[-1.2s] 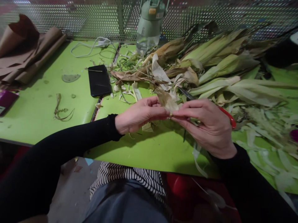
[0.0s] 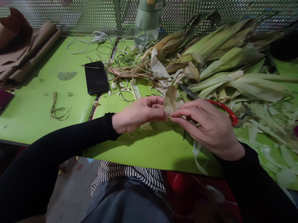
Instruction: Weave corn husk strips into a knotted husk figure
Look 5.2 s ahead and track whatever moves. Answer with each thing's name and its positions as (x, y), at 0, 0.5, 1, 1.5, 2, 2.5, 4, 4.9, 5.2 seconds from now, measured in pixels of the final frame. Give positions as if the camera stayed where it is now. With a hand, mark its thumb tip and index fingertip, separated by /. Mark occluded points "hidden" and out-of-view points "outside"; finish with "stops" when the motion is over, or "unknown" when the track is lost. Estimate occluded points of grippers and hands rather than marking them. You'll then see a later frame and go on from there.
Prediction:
corn husk piece rolled at one end: (170, 103) (171, 103) (172, 103) (178, 103) (177, 103) (178, 102) (169, 106) (180, 108) (181, 108)
left hand: (170, 114)/(167, 106) (174, 114)/(166, 106) (174, 113)/(166, 104) (175, 113)/(172, 111) (177, 111)/(170, 110) (175, 113)/(168, 113) (176, 109)/(172, 107) (173, 117)/(171, 115) (170, 115)/(169, 115)
right hand: (171, 117)/(170, 116) (172, 117)/(168, 116) (175, 115)/(171, 116) (177, 113)/(174, 111) (178, 113)/(178, 107) (177, 113)/(174, 113) (173, 113)/(182, 104) (174, 112)/(175, 110) (173, 113)/(175, 108)

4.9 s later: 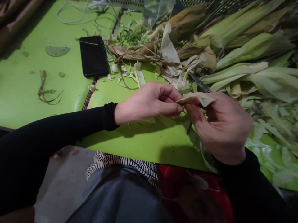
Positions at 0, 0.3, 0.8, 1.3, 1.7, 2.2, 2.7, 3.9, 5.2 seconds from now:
corn husk piece rolled at one end: (195, 99) (195, 100) (181, 95) (176, 90) (180, 92) (185, 97) (182, 94) (195, 97) (189, 96)
left hand: (184, 109)/(182, 107) (180, 107)/(180, 107) (178, 105)/(178, 109) (178, 100)/(177, 107) (178, 103)/(174, 110) (176, 109)/(175, 109) (177, 106)/(175, 107) (186, 105)/(179, 105) (183, 108)/(178, 102)
right hand: (185, 104)/(186, 102) (183, 105)/(186, 99) (180, 105)/(186, 100) (178, 107)/(181, 99) (180, 106)/(181, 104) (182, 106)/(184, 102) (180, 105)/(187, 98) (183, 105)/(187, 103) (183, 103)/(187, 100)

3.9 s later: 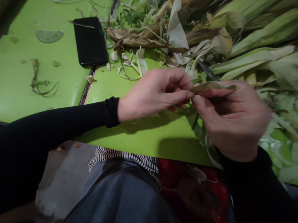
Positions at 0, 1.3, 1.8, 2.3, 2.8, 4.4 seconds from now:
corn husk piece rolled at one end: (207, 87) (200, 86) (198, 85) (192, 90) (200, 87) (208, 85)
left hand: (196, 97)/(188, 96) (192, 101)/(188, 93) (207, 94)/(185, 99) (193, 95)/(188, 94) (196, 98)/(185, 96) (210, 99)/(194, 92)
right hand: (191, 97)/(197, 94) (192, 94)/(197, 91) (189, 97)/(208, 79) (189, 96)/(193, 90) (194, 92)/(196, 92) (198, 91)/(200, 93)

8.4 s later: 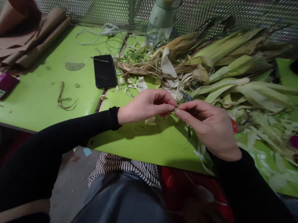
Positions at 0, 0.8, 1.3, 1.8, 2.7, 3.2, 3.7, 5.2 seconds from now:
knotted corn husk figure: (150, 121) (150, 121) (150, 121) (150, 121) (150, 121) (150, 121) (150, 121) (171, 115)
left hand: (176, 107)/(176, 107) (173, 107)/(171, 107) (173, 111)/(178, 107) (173, 107)/(170, 106) (174, 106)/(169, 111) (156, 84)/(149, 90) (129, 71)/(128, 75) (177, 118)/(173, 114)
right hand: (174, 110)/(176, 110) (172, 110)/(172, 107) (175, 109)/(177, 110) (176, 111)/(173, 109) (173, 114)/(171, 107) (177, 107)/(177, 108) (181, 106)/(180, 107) (184, 114)/(186, 120)

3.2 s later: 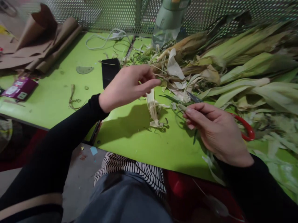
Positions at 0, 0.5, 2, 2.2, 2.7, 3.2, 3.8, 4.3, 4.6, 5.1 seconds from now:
corn husk piece rolled at one end: (183, 108) (185, 108) (186, 117) (183, 119) (186, 122) hidden hidden hidden hidden hidden
knotted corn husk figure: (154, 115) (154, 115) (179, 119) (179, 120) (180, 123) (174, 133) (171, 138) (170, 137) (172, 131) (174, 122)
left hand: (161, 87)/(153, 92) (135, 74)/(133, 78) (182, 121)/(179, 117) (182, 123)/(178, 119) (189, 126)/(181, 122) (192, 133)/(176, 127) (185, 140)/(174, 135) (180, 138)/(176, 133) (179, 129)/(176, 127) (176, 124)/(170, 123)
right hand: (183, 110)/(184, 111) (187, 109)/(186, 110) (190, 117)/(193, 124) (189, 119)/(189, 125) (183, 120)/(183, 125) (180, 124)/(176, 123) (183, 138)/(169, 129) (183, 136)/(171, 132) (182, 130)/(173, 129) (178, 123)/(174, 122)

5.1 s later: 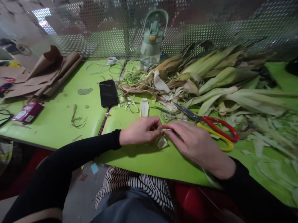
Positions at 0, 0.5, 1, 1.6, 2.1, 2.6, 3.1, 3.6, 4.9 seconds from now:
knotted corn husk figure: (162, 131) (159, 123) (162, 123) (163, 130) (161, 130) (137, 96) (102, 67) (127, 93) (139, 102)
thin green husk strand: (169, 123) (169, 123) (169, 123) (169, 123) (169, 123) (169, 123) (165, 120) (172, 99) (175, 81)
left hand: (165, 132)/(160, 132) (162, 121)/(156, 120) (168, 124)/(163, 119) (166, 124)/(162, 125) (165, 131)/(161, 131) (140, 89)/(140, 91) (85, 46)/(92, 42) (129, 73)/(128, 79) (143, 89)/(144, 92)
right hand: (166, 131)/(164, 130) (162, 121)/(164, 125) (168, 122)/(170, 125) (168, 125)/(169, 128) (165, 127)/(165, 131) (199, 104)/(202, 100) (164, 122)/(168, 120) (175, 95)/(176, 95) (181, 82)/(172, 68)

